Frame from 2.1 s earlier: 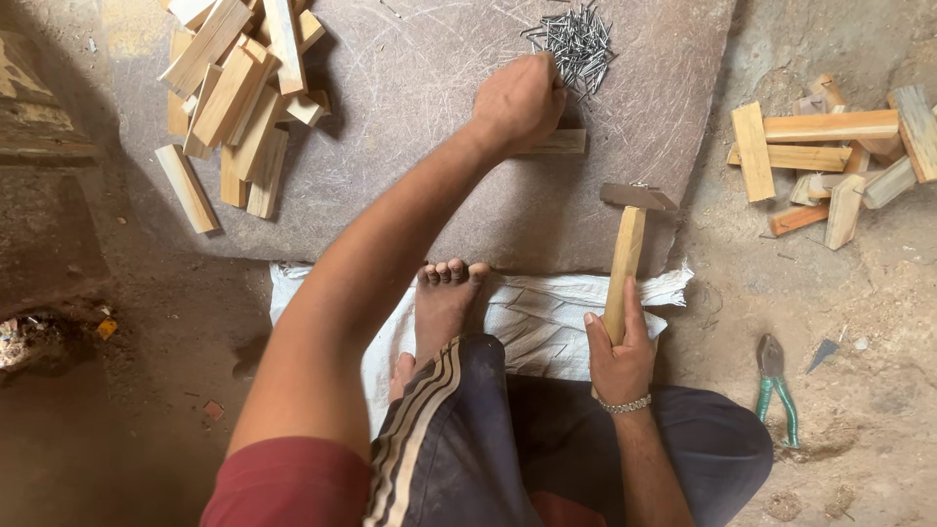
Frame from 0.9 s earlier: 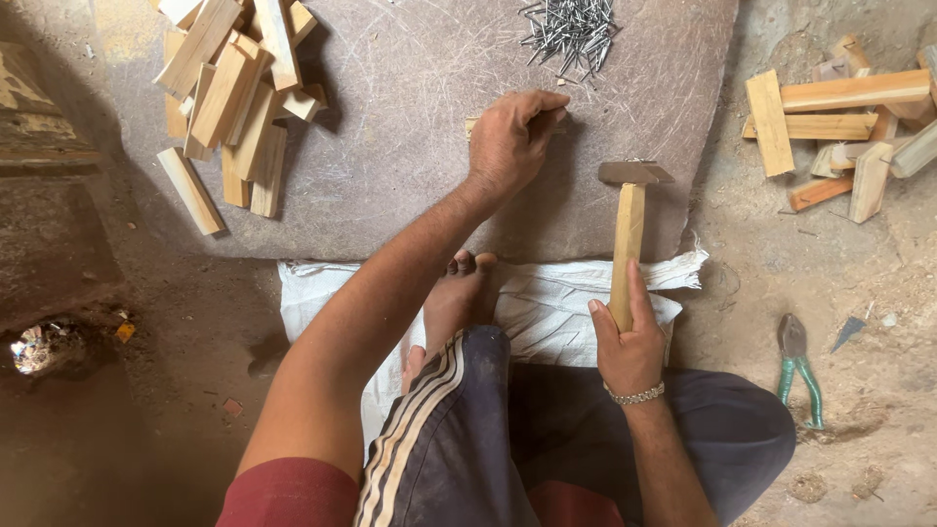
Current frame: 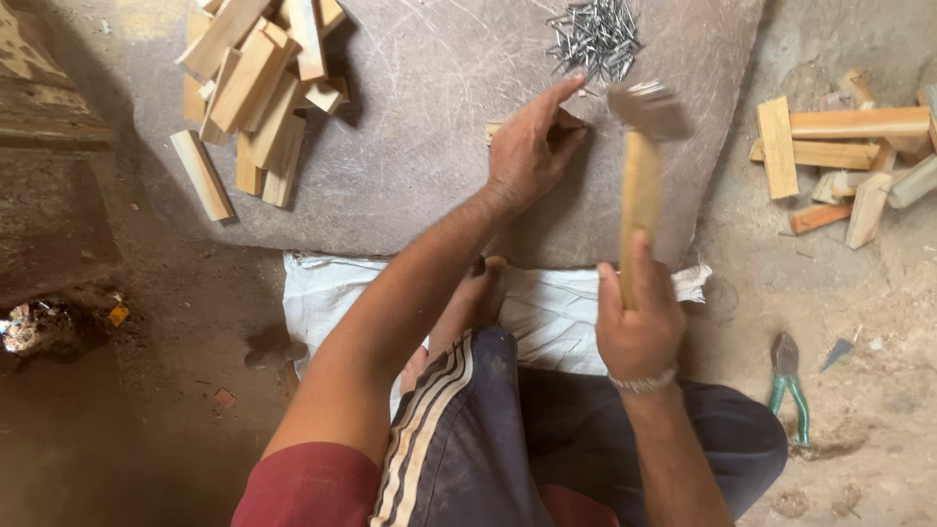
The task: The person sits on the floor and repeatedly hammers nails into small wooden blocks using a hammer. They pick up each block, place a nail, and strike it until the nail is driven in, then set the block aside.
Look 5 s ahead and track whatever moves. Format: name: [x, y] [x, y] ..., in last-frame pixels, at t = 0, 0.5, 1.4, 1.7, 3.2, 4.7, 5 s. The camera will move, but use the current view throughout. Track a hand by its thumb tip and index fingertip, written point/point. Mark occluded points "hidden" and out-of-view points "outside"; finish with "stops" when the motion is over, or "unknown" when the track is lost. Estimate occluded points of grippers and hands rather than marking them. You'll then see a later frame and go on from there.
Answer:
wooden-handled hammer: [640, 198] [647, 197] [633, 261] [634, 260] [633, 261] [623, 249] [623, 252]
greyish-tan wooden block: [534, 133] [544, 136] hidden hidden [860, 93] stops
orange wooden block with a pale side: [306, 34] [306, 34] [306, 34] [315, 12] [540, 155] [527, 143] [526, 145]
left hand: [579, 132]/[575, 77] [579, 148]/[578, 74] [729, 150]/[718, 93] [359, 68]/[318, 43] [514, 157]/[498, 145] [560, 139]/[563, 130] [560, 139]/[563, 130]
right hand: [594, 264]/[642, 221] [611, 262]/[643, 231] [593, 313]/[641, 271] [597, 310]/[643, 269] [596, 310]/[643, 267] [589, 308]/[633, 263] [586, 312]/[631, 267]

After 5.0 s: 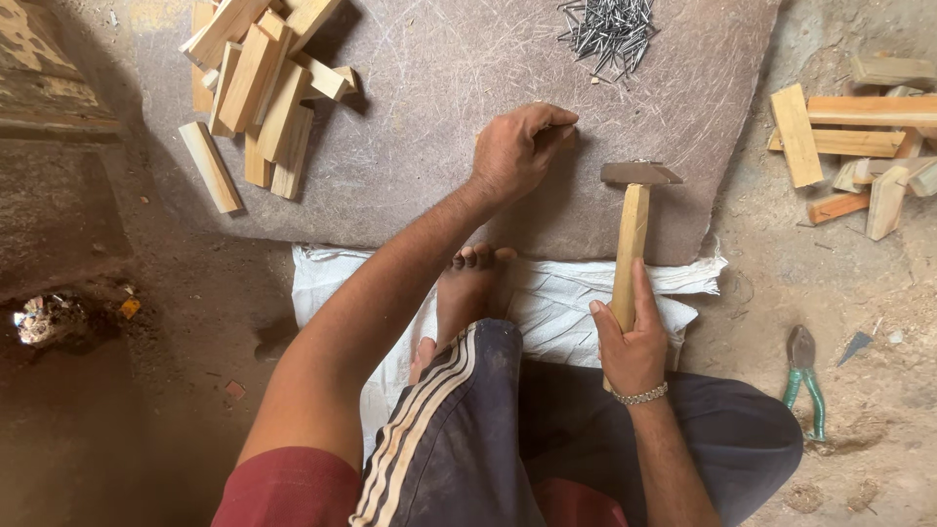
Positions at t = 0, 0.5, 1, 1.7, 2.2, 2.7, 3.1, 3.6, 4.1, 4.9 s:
wooden-handled hammer: [631, 244] [627, 227] [649, 176] [641, 252] [646, 248] [644, 248] [641, 246] [629, 216] [635, 243] [625, 239]
orange wooden block with a pale side: [529, 138] [519, 141] [517, 141] [509, 141] [528, 138] [538, 134] [538, 134] [538, 134] [529, 126] [523, 133]
small steel nail: hidden hidden hidden hidden hidden hidden [553, 49] [540, 121] hidden hidden
left hand: [565, 129]/[569, 120] [567, 135]/[570, 109] [573, 150]/[550, 65] [529, 107]/[513, 86] [530, 151]/[524, 126] [575, 50]/[560, 51] [558, 49]/[554, 54] [545, 127]/[547, 113] [574, 109]/[575, 105] [571, 116]/[577, 96]
right hand: [593, 306]/[640, 260] [594, 302]/[636, 257] [610, 270]/[656, 222] [608, 312]/[648, 271] [606, 301]/[654, 264] [602, 302]/[650, 266] [601, 301]/[647, 265] [592, 277]/[639, 228] [598, 303]/[645, 256] [592, 298]/[635, 247]

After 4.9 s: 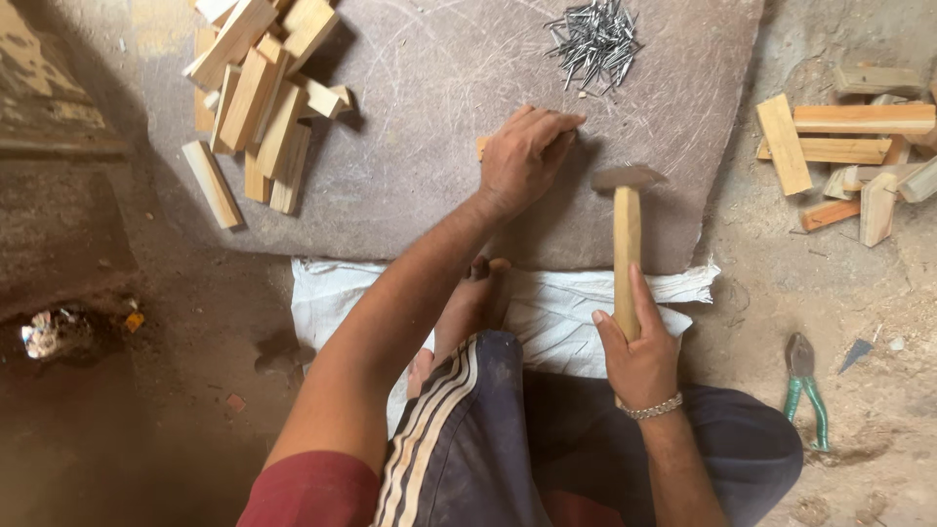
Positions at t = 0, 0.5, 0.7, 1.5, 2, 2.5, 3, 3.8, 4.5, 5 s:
wooden-handled hammer: [627, 249] [615, 195] [703, 178] [639, 282] [641, 263] [632, 257] [632, 261] [631, 259] [635, 263] [638, 257]
orange wooden block with a pale side: [526, 145] [525, 145] [529, 144] [559, 132] [828, 192] stops
pale yellow wooden block: hidden hidden hidden hidden hidden [462, 92] [535, 150] [537, 148] [526, 157] [524, 140]
left hand: [571, 128]/[578, 109] [570, 138]/[557, 70] [569, 149]/[560, 71] [570, 137]/[535, 141] [492, 136]/[493, 106] [437, 118]/[436, 86] [495, 163]/[489, 132] [553, 108]/[551, 107] [555, 158]/[563, 153] [559, 136]/[577, 120]
right hand: [595, 307]/[636, 257] [594, 267]/[622, 211] [635, 276]/[695, 244] [605, 338]/[654, 301] [602, 322]/[649, 280] [595, 314]/[640, 268] [594, 314]/[640, 270] [594, 310]/[638, 269] [600, 320]/[643, 272] [601, 321]/[650, 273]

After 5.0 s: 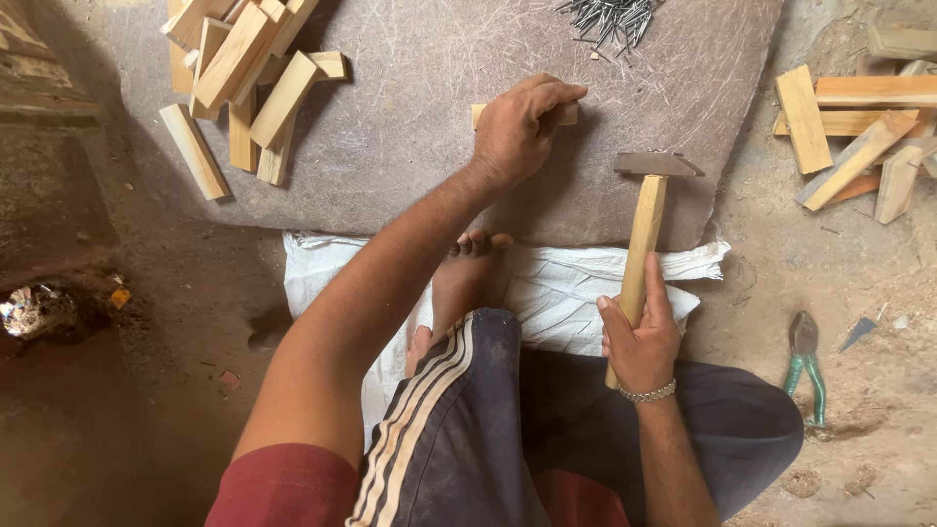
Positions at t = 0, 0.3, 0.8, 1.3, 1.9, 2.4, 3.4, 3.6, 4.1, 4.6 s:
wooden-handled hammer: [643, 239] [642, 240] [643, 197] [674, 152] [631, 229] [647, 244] [644, 239] [648, 236] [646, 213] [635, 221]
pale yellow wooden block: [524, 116] [524, 117] [521, 113] [522, 120] [517, 123] [511, 135] [556, 109] [556, 109] [556, 109] [526, 112]
left hand: [561, 110]/[581, 93] [564, 106]/[577, 94] [572, 111]/[582, 80] [572, 129]/[560, 43] [561, 107]/[563, 67] [501, 135]/[507, 102] [555, 44]/[548, 49] [574, 49]/[567, 46] [571, 61]/[569, 54] [574, 99]/[579, 91]
right hand: [603, 305]/[654, 256] [603, 304]/[652, 256] [606, 284]/[653, 237] [626, 264]/[681, 218] [594, 297]/[642, 250] [607, 300]/[653, 262] [601, 296]/[650, 257] [605, 296]/[654, 258] [602, 281]/[652, 237] [595, 286]/[642, 240]

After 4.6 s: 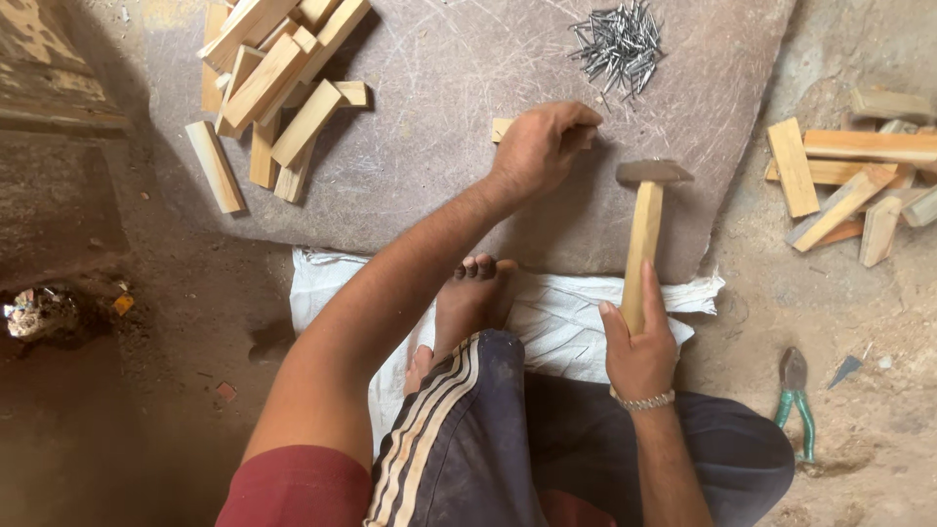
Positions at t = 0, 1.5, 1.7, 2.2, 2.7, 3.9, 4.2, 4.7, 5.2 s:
wooden-handled hammer: [643, 242] [698, 171] [683, 208] [637, 284] [634, 269] [638, 268] stops
pale yellow wooden block: [542, 133] [538, 129] [539, 132] [542, 118] hidden outside stops
yellow wooden block: [306, 122] [306, 122] [306, 122] [306, 122] [306, 122] [541, 144] stops
left hand: [589, 124]/[593, 116] [582, 136]/[579, 55] [562, 154]/[584, 64] [516, 137]/[523, 120] [668, 193]/[679, 135] [539, 161]/[547, 141] [540, 156]/[542, 144] [596, 99]/[592, 90] [577, 83]/[578, 75]
right hand: [603, 302]/[649, 260] [645, 279]/[706, 233] [629, 264]/[658, 232] [600, 338]/[649, 290] [603, 323]/[644, 271] [609, 313]/[654, 268] [608, 313]/[651, 269] [612, 315]/[654, 269] [602, 311]/[657, 267]

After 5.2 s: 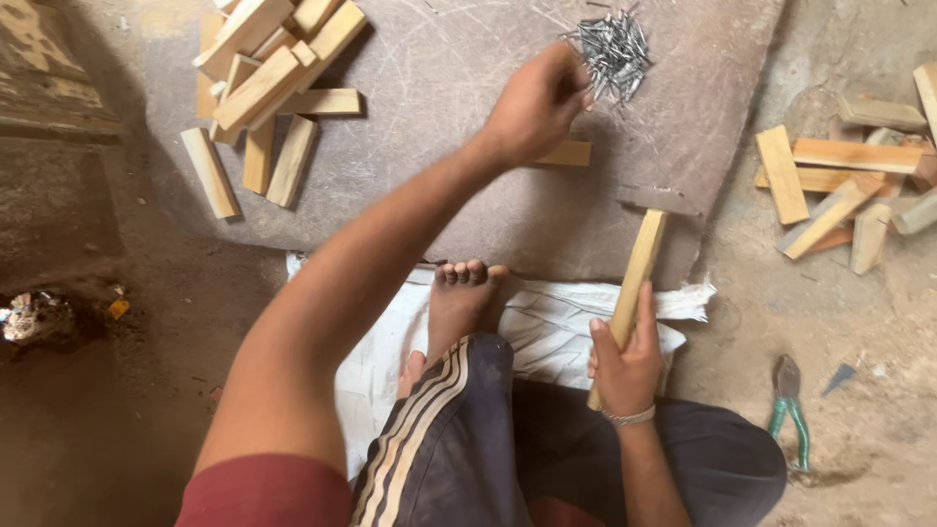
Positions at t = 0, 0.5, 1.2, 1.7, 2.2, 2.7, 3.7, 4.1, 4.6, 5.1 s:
wooden-handled hammer: [637, 274] [612, 217] [637, 267] [632, 265] [603, 196] [606, 207] [641, 273] [633, 271] [638, 270] [610, 216]
yellow wooden block: [546, 151] [546, 151] [531, 142] [527, 142] [527, 140] [532, 144] [550, 146] [541, 143] stops
small steel nail: hidden hidden hidden hidden hidden hidden hidden hidden [567, 60] [501, 136]
left hand: [578, 95]/[579, 87] [551, 157]/[553, 151] [575, 131]/[580, 124] [576, 137]/[581, 128] [574, 147]/[575, 78] [568, 158]/[581, 75] [550, 127]/[544, 120] [576, 59]/[571, 56] [563, 55]/[563, 71] [510, 140]/[508, 139]
right hand: [598, 320]/[653, 278] [578, 282]/[620, 237] [593, 322]/[644, 280] [595, 315]/[648, 270] [577, 272]/[611, 218] [586, 272]/[623, 228] [598, 322]/[645, 287] [594, 321]/[641, 287] [597, 322]/[645, 286] [575, 279]/[617, 233]

